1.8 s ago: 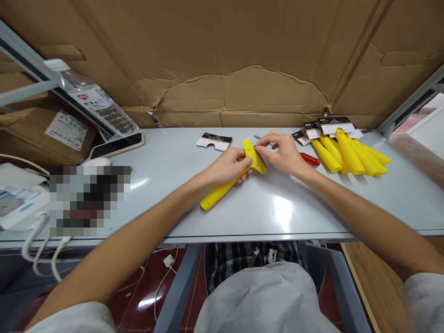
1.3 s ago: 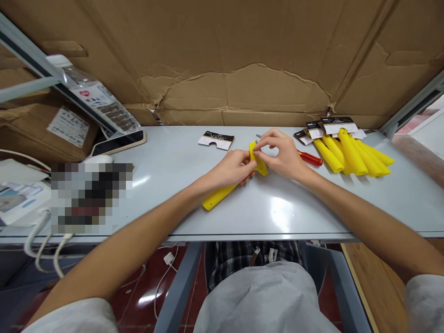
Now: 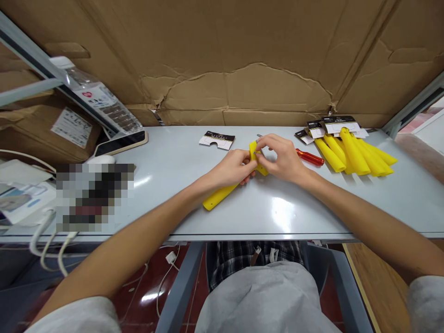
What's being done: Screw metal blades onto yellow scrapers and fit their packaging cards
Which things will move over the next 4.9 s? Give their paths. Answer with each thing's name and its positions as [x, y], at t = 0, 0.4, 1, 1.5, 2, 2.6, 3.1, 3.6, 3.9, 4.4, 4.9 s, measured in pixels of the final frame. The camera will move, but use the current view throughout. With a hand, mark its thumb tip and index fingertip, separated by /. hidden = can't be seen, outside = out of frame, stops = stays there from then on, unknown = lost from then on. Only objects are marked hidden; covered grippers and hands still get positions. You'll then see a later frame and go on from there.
yellow scraper with metal blade: [233, 181] [233, 181] [237, 173] [242, 166] [241, 165] [236, 164] [232, 162] [232, 162] [233, 164] [235, 167] [236, 168]
left hand: [258, 166]/[255, 170] [257, 162]/[256, 167] [257, 159]/[251, 135] [250, 164]/[258, 148] [248, 163]/[256, 147] [246, 161]/[252, 156] [251, 155]/[245, 152] [249, 153]/[244, 149] [251, 155]/[244, 151] [254, 157]/[247, 153] [256, 158]/[250, 155]
right hand: [259, 155]/[256, 153] [259, 150]/[257, 140] [257, 154]/[260, 156] [255, 153]/[263, 154] [257, 153]/[263, 154] [266, 131]/[263, 146] [267, 157]/[258, 156] [269, 154]/[266, 156] [269, 143]/[266, 144] [264, 147]/[260, 147] [263, 148]/[262, 146]

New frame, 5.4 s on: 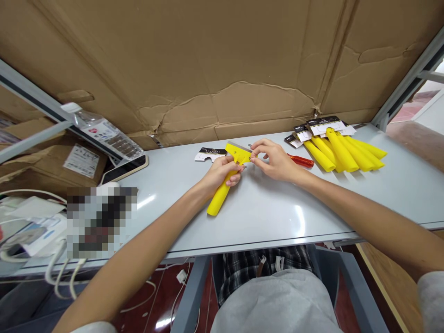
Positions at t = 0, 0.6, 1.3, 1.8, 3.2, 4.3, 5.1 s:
red-handled screwdriver: [291, 158] [291, 158] [291, 158] [291, 158] [291, 158] [287, 157] [301, 113]
left hand: [244, 170]/[240, 167] [244, 169]/[237, 166] [244, 170]/[239, 168] [244, 170]/[237, 167] [244, 169]/[240, 163] [237, 162]/[232, 160] [237, 164]/[234, 160]
right hand: [252, 158]/[252, 162] [252, 159]/[252, 160] [251, 159]/[254, 153] [251, 159]/[255, 153] [246, 158]/[252, 150] [286, 170]/[286, 158] [304, 91]/[315, 87]

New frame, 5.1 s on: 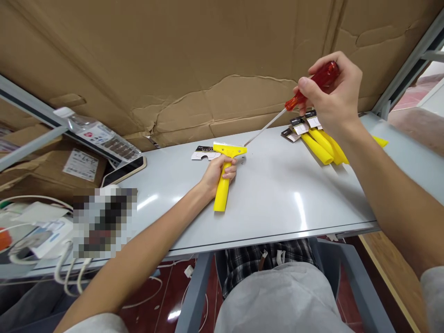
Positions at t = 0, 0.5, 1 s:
red-handled screwdriver: [291, 104] [283, 110] [282, 111]
right hand: [294, 79]/[307, 75] [288, 87]/[303, 83] [287, 90]/[302, 85]

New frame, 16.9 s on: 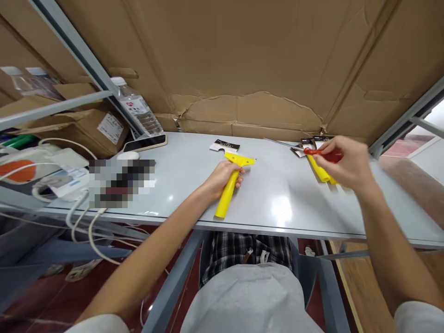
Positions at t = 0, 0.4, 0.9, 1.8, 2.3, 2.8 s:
red-handled screwdriver: [307, 151] [293, 174] [292, 195] stops
small metal screw: hidden [253, 163] [257, 161] [265, 157] [253, 167] [252, 167]
left hand: [242, 170]/[242, 169] [238, 172]/[236, 174] [236, 168]/[232, 170] [245, 171]/[242, 166] [246, 176]/[244, 173] [246, 178]/[244, 176]
right hand: [316, 156]/[325, 156] [297, 174]/[300, 175] [259, 163]/[253, 163] [266, 159]/[262, 155] [256, 166]/[252, 164] [257, 170]/[250, 164]

